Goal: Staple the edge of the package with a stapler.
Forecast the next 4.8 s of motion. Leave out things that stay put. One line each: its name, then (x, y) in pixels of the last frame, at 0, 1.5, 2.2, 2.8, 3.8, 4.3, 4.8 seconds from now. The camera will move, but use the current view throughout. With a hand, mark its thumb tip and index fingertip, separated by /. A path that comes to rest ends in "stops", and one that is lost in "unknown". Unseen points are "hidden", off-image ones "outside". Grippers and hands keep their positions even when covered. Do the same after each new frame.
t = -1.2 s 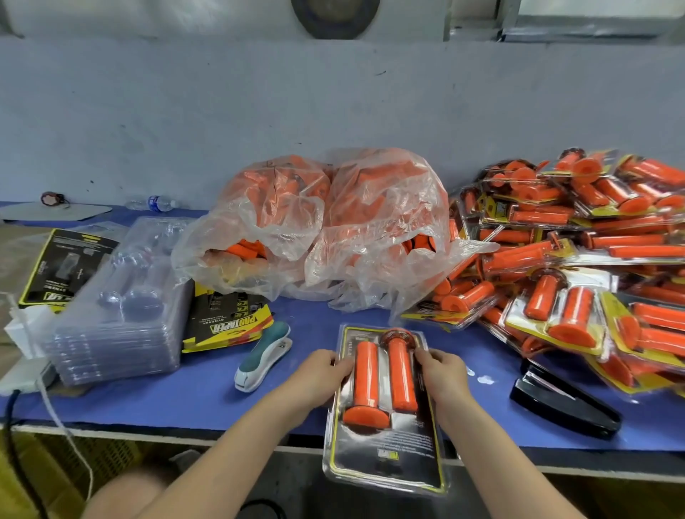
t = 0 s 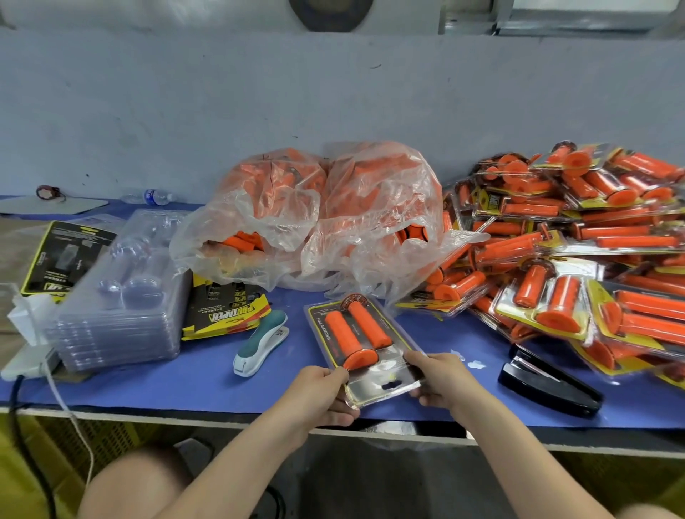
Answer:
blister package of orange grips: (364, 349) (378, 341) (377, 341) (374, 344) (380, 316) (461, 313) outside
teal and white stapler: (261, 342) (333, 398) (361, 392) (331, 393) (254, 350) (254, 350) hidden
left hand: (347, 373)/(352, 388) (347, 362)/(343, 410) (377, 357)/(370, 400) (357, 370)/(336, 403) (331, 273)/(348, 291) (423, 340)/(426, 347) (645, 111)/(633, 127)
right hand: (403, 353)/(402, 370) (385, 366)/(384, 374) (382, 351)/(381, 379) (393, 366)/(385, 375) (438, 307)/(414, 308) (525, 313)/(491, 309) outside

